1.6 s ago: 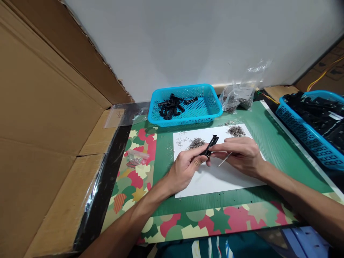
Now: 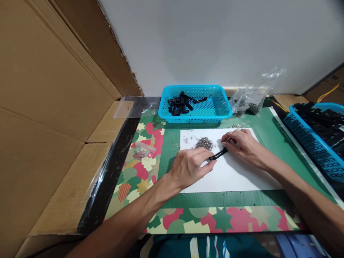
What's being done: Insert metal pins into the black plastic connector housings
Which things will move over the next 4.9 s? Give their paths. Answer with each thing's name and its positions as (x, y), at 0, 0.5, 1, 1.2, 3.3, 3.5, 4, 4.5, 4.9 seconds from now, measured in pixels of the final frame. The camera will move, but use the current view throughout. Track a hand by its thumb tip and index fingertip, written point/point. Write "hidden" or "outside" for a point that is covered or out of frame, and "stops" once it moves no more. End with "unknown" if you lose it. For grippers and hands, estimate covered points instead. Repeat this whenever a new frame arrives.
black plastic connector housing: hidden hidden hidden hidden hidden hidden hidden (196, 69) (204, 129)
thin metal rod tool: (230, 138) (233, 136) (223, 145) (225, 147) hidden (224, 134) (231, 130) (259, 117) (246, 137)
left hand: (213, 161)/(214, 156) (213, 161)/(214, 157) (215, 161)/(214, 159) (216, 161)/(214, 159) (296, 105)/(293, 105) (194, 93)/(194, 95) (187, 104)/(187, 108) (195, 46)/(195, 58) (208, 116)/(203, 124)
right hand: (223, 142)/(222, 144) (225, 143)/(224, 144) (218, 154)/(218, 157) (219, 155)/(218, 157) (219, 134)/(215, 137) (218, 137)/(217, 140) (222, 133)/(221, 137) (250, 122)/(249, 126) (246, 143)/(244, 145)

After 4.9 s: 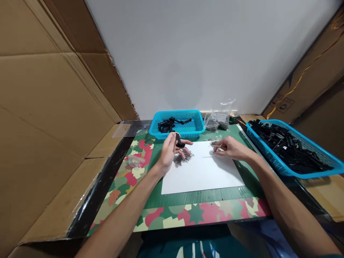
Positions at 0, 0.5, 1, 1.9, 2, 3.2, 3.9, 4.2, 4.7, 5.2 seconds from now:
black plastic connector housing: (179, 140) (194, 152) (193, 150) (195, 151) (195, 151) (191, 150) (195, 149) (201, 157) stops
thin metal rod tool: (216, 146) (214, 151) (206, 150) (208, 145) (206, 146) (207, 147) (214, 147) (209, 147) stops
left hand: (179, 131)/(179, 137) (197, 146)/(198, 150) (201, 154)/(200, 152) (201, 155)/(200, 156) (201, 154)/(199, 158) (198, 150)/(196, 153) (199, 153)/(201, 156) (202, 162)/(203, 159) (202, 163)/(203, 161) (203, 163)/(201, 166)
right hand: (216, 151)/(216, 153) (212, 152)/(214, 154) (200, 153)/(203, 154) (201, 152)/(204, 153) (199, 152)/(202, 153) (198, 152)/(200, 153) (206, 148)/(209, 149) (209, 154)/(212, 157) (209, 154)/(211, 158) (208, 152)/(209, 155)

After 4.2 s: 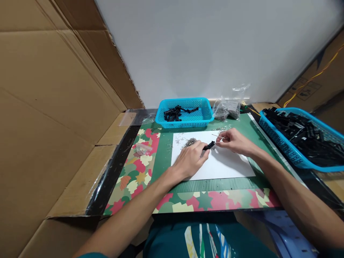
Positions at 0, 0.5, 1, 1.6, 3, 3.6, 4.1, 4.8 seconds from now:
black plastic connector housing: (209, 146) (209, 148) (209, 148) (207, 148) (207, 148) (208, 148) (208, 147) (188, 128)
left hand: (209, 151)/(211, 148) (210, 153)/(210, 150) (210, 152)/(208, 155) (209, 151)/(207, 157) (209, 153)/(210, 148) (209, 152)/(211, 148) (208, 151)/(209, 152) (190, 131)/(192, 126)
right hand: (216, 144)/(219, 147) (216, 144)/(219, 147) (215, 142)/(216, 145) (215, 142)/(215, 147) (213, 138)/(214, 142) (212, 139)/(214, 141) (214, 140)/(214, 142) (213, 134)/(215, 141)

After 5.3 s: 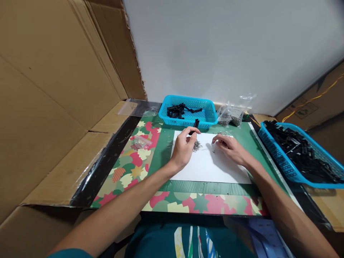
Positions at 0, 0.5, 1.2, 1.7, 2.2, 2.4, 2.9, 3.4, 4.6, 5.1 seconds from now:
black plastic connector housing: (194, 128) (196, 130) (196, 129) (192, 126) (194, 130) (201, 133) (202, 132) (202, 132) (211, 137) (211, 138)
thin metal rod tool: (218, 142) (207, 145) (204, 145) (205, 148) (217, 144) (219, 144) hidden hidden (223, 151) (224, 154)
left hand: (197, 132)/(200, 134) (199, 134)/(202, 137) (199, 134)/(202, 136) (196, 133)/(200, 135) (199, 136)/(201, 137) (207, 137)/(207, 141) (209, 140)/(208, 141) (209, 140)/(206, 142) (205, 146)/(207, 144) (203, 146)/(207, 144)
right hand: (217, 142)/(213, 144) (205, 146)/(203, 147) (204, 146)/(203, 148) (203, 145)/(199, 146) (208, 140)/(207, 142) (212, 139)/(211, 141) (210, 140)/(210, 143) (211, 141)/(209, 143) (215, 143)/(214, 145) (216, 145)/(212, 149)

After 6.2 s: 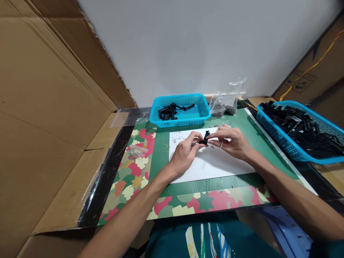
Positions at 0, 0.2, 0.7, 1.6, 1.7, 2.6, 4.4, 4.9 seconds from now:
black plastic connector housing: (205, 138) (205, 139) (206, 140) (207, 143) (207, 143) (205, 146) (212, 131) hidden
thin metal rod tool: (221, 145) (221, 145) (218, 147) (219, 126) (218, 127) (211, 132) hidden hidden
left hand: (203, 144)/(203, 141) (203, 144)/(203, 141) (204, 145)/(203, 141) (202, 150)/(202, 149) (202, 150)/(202, 149) (204, 149)/(203, 148) (208, 138)/(210, 133) (303, 135)/(302, 130)
right hand: (209, 141)/(207, 141) (208, 143)/(207, 143) (209, 141)/(207, 145) (214, 128)/(213, 133) (212, 129)/(212, 135) (206, 141)/(207, 138) (214, 125)/(215, 126) (207, 131)/(205, 131)

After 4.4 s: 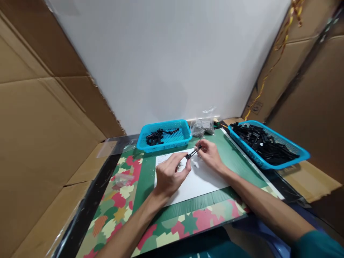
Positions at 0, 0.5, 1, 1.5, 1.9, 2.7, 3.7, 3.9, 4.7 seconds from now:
black plastic connector housing: (175, 130) (175, 130) (175, 130) (176, 131) (175, 122) (180, 152) (187, 161) stops
left hand: (189, 160)/(190, 155) (263, 149)/(263, 145) (222, 130)/(226, 128) (175, 131)/(172, 128) (175, 126)/(172, 127) (182, 159)/(185, 160) (189, 165)/(190, 170) (188, 164)/(188, 169) (186, 162)/(189, 170)
right hand: (195, 147)/(197, 148) (191, 153)/(190, 153) (197, 149)/(194, 149) (201, 146)/(199, 147) (202, 158)/(200, 160) (200, 163)/(200, 165) (191, 167)/(191, 168) stops

